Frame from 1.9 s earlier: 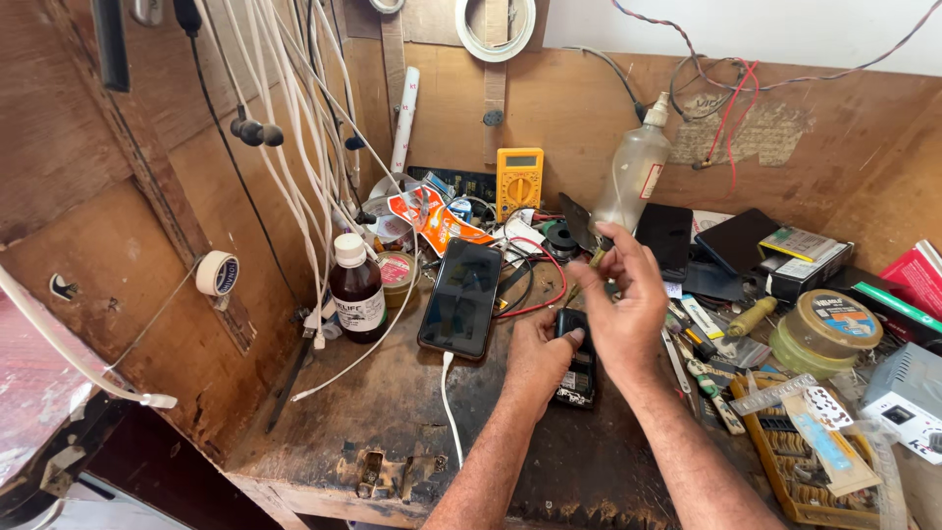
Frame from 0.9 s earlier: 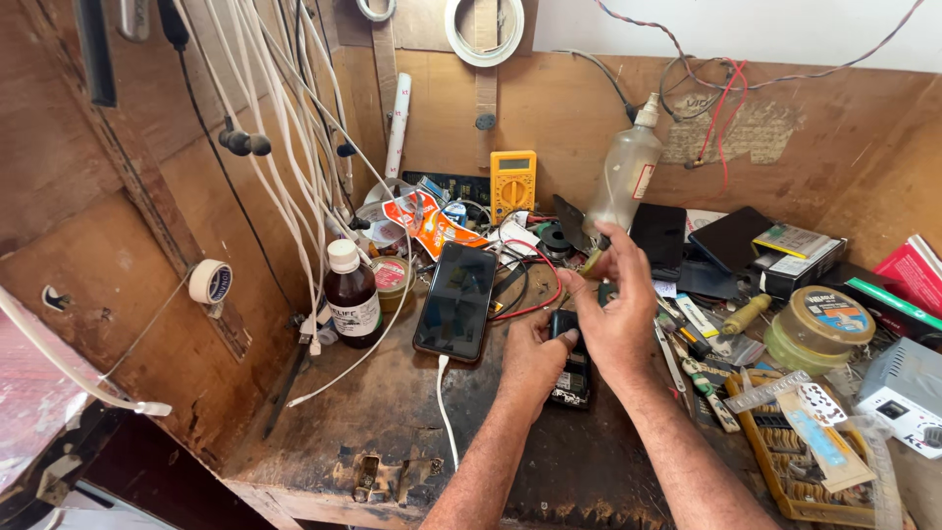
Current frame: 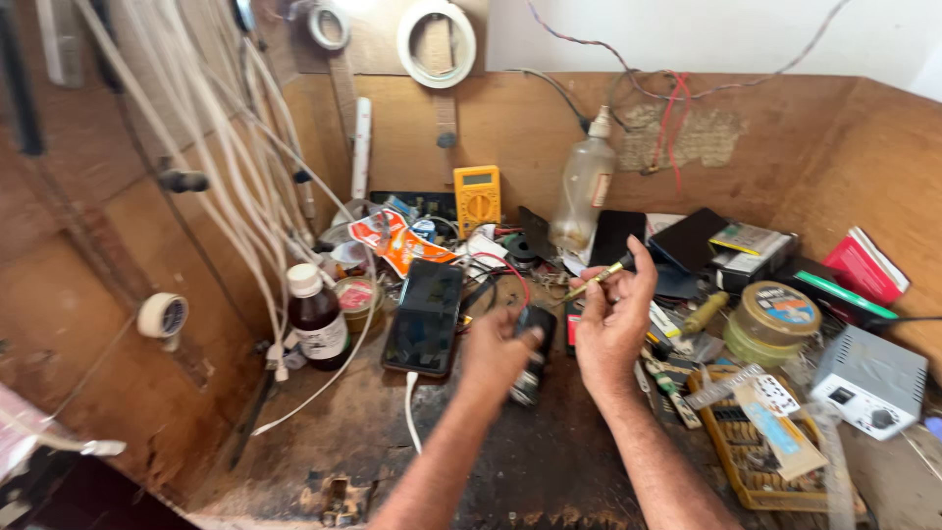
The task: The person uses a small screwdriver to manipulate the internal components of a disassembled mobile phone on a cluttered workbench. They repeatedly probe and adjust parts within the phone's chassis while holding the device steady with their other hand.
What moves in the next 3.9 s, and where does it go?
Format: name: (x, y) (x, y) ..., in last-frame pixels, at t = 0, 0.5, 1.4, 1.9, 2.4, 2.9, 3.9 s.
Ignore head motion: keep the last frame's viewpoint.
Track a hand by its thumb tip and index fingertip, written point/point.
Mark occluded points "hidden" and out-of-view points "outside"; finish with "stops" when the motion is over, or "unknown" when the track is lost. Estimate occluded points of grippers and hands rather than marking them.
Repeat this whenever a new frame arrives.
small brass-colored screwdriver: (599, 277) (604, 281) (603, 279) (581, 276) (563, 280) (552, 279) (554, 282)
small keypad phone body: (531, 355) (532, 306) (522, 338) (535, 367) stops
left hand: (542, 330)/(532, 315) (510, 319)/(530, 308) (521, 320)/(516, 298) (534, 332)/(528, 316) stops
right hand: (592, 279)/(630, 239) (595, 287)/(636, 245) (588, 282)/(638, 245) (566, 282)/(605, 239) (550, 289)/(579, 244) (534, 295)/(553, 244) (539, 292)/(560, 243)

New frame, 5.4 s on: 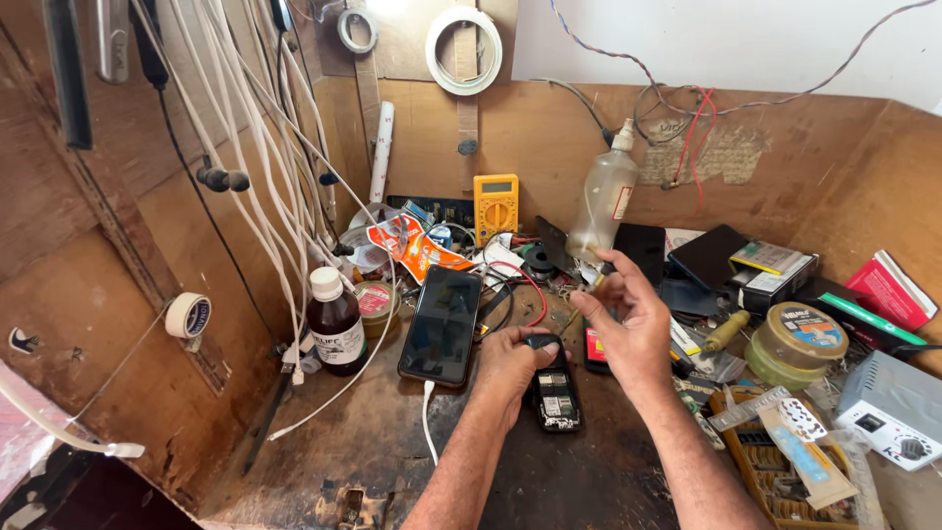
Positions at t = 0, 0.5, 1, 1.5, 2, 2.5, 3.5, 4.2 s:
small keypad phone body: (553, 384) (555, 384) (555, 383) (554, 381) (559, 384) (556, 362) (559, 368) (559, 370)
right hand: (577, 297)/(596, 254) (576, 291)/(588, 256) (585, 294)/(592, 251) (572, 290)/(587, 251) (569, 294)/(598, 255) (561, 283)/(591, 246) (579, 285)/(595, 246) (573, 289)/(593, 252)

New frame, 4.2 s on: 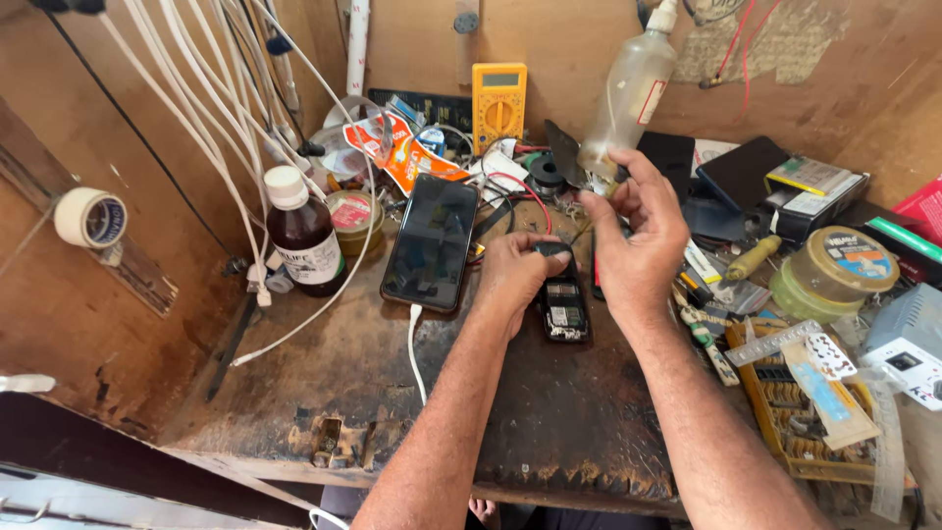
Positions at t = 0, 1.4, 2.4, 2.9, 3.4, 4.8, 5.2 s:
small brass-colored screwdriver: (603, 199) (610, 195) (627, 204) (661, 202) (671, 203) (628, 236) (646, 248)
small keypad phone body: (561, 294) (561, 298) (559, 300) (541, 272) (562, 236) (550, 254) (550, 249)
left hand: (564, 257)/(561, 242) (565, 259)/(561, 245) (564, 261)/(560, 245) (549, 233)/(535, 224) (546, 257)/(560, 238) (556, 236)/(535, 220) (557, 238)/(535, 215)
right hand: (587, 200)/(617, 153) (588, 205)/(619, 151) (611, 209)/(653, 147) (639, 205)/(693, 153) (636, 208)/(687, 158) (613, 250)/(618, 225) (588, 274)/(584, 258)

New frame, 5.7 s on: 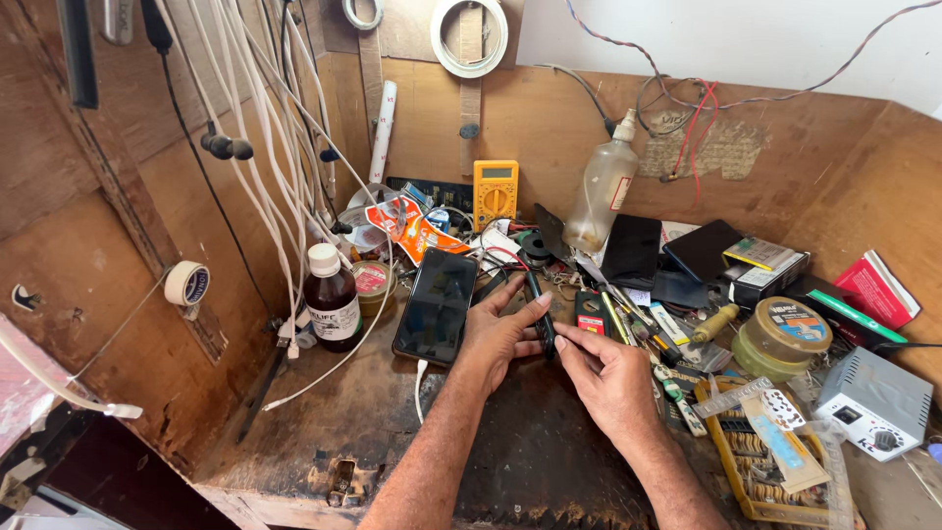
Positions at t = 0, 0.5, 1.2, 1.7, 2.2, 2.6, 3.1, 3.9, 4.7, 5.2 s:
small keypad phone body: (540, 312) (540, 314) (542, 315) (540, 316) (543, 320) (550, 325) (551, 326) (551, 329) (538, 310) (540, 302)
black phone front cover with keypad: (545, 312) (544, 313) (546, 315) (544, 317) (547, 323) (555, 327) (556, 327) (556, 330) (539, 310) (542, 302)
left hand: (545, 300)/(525, 278) (546, 302)/(525, 275) (553, 309)/(533, 269) (545, 301)/(532, 270) (538, 294)/(534, 273) (546, 306)/(538, 277) (558, 322)/(541, 280) (563, 328)/(547, 290) (519, 288)/(530, 267) (522, 282)/(531, 266)
right hand: (561, 348)/(559, 328) (559, 347)/(559, 329) (565, 346)/(567, 329) (562, 336)/(560, 329) (554, 316)/(558, 331) (562, 307)/(559, 308) (563, 303)/(553, 296) (553, 282)/(545, 281) (571, 324)/(569, 315) (565, 329)/(556, 306)

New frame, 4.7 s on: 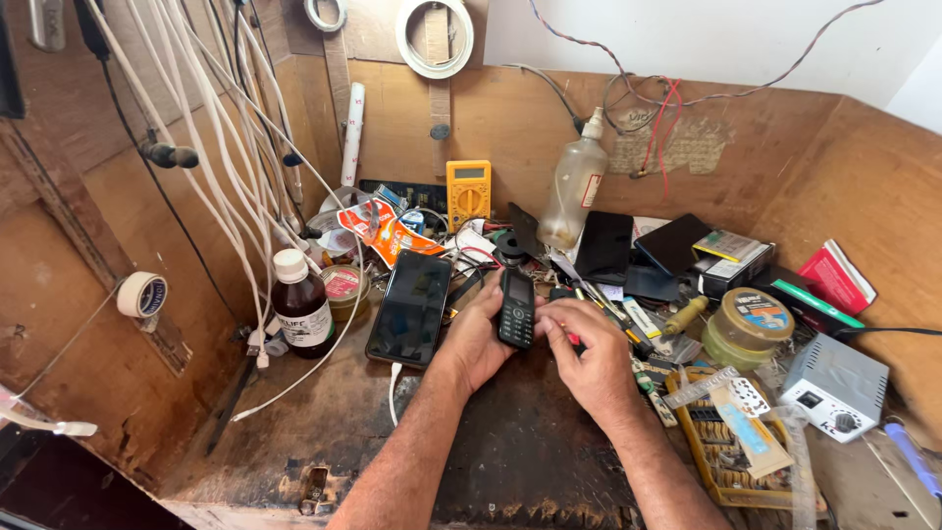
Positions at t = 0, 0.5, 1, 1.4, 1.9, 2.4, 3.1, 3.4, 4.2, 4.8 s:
left hand: (496, 287)/(507, 265) (499, 281)/(508, 264) (512, 280)/(521, 272) (519, 284)/(525, 272) (524, 293)/(513, 261) (517, 284)/(513, 260) (514, 284)/(509, 260) (519, 294)/(510, 262) (535, 311)/(508, 266) (532, 309)/(506, 264)
right hand: (546, 322)/(543, 312) (540, 327)/(531, 304) (534, 329)/(531, 309) (535, 332)/(534, 309) (536, 338)/(536, 312) (533, 341)/(539, 314) (524, 315)/(529, 300) (526, 303)/(534, 295) (524, 284)/(518, 266) (517, 268)/(522, 267)

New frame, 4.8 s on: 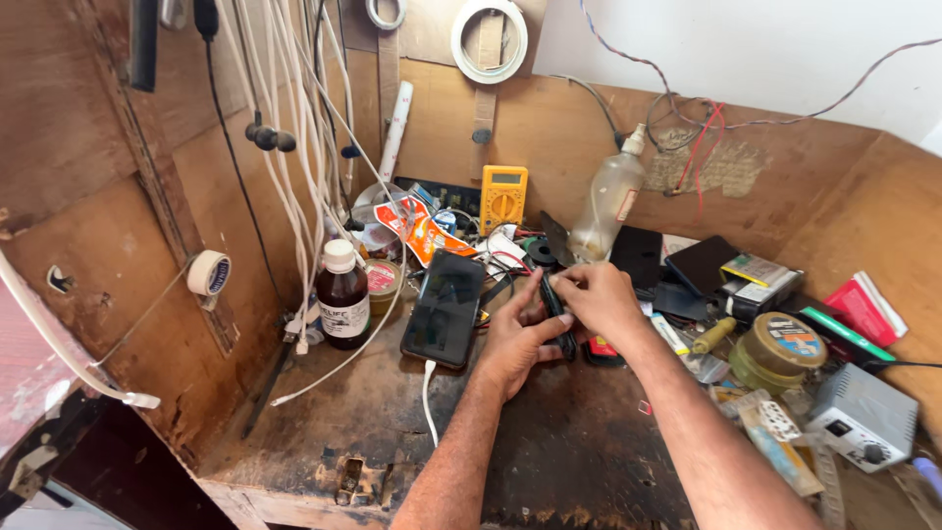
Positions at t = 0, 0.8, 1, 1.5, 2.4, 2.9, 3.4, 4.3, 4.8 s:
black phone front cover with keypad: (562, 317) (558, 313) (560, 313) (567, 320) (574, 327) (573, 334) (561, 320) (608, 325) (598, 336)
left hand: (566, 319)/(539, 272) (556, 308)/(530, 272) (558, 310)/(533, 275) (568, 323)/(544, 277) (566, 329)/(554, 284) (564, 325)/(560, 289) (550, 311)/(542, 280) (537, 306)/(546, 293) (539, 306)/(539, 291)
right hand: (553, 278)/(556, 277) (575, 324)/(573, 310) (580, 328)/(577, 319) (588, 311)/(585, 299) (566, 293)/(560, 284) (565, 295)/(565, 287) (567, 317)/(576, 318) (603, 352)/(626, 331) (664, 341)/(673, 339)

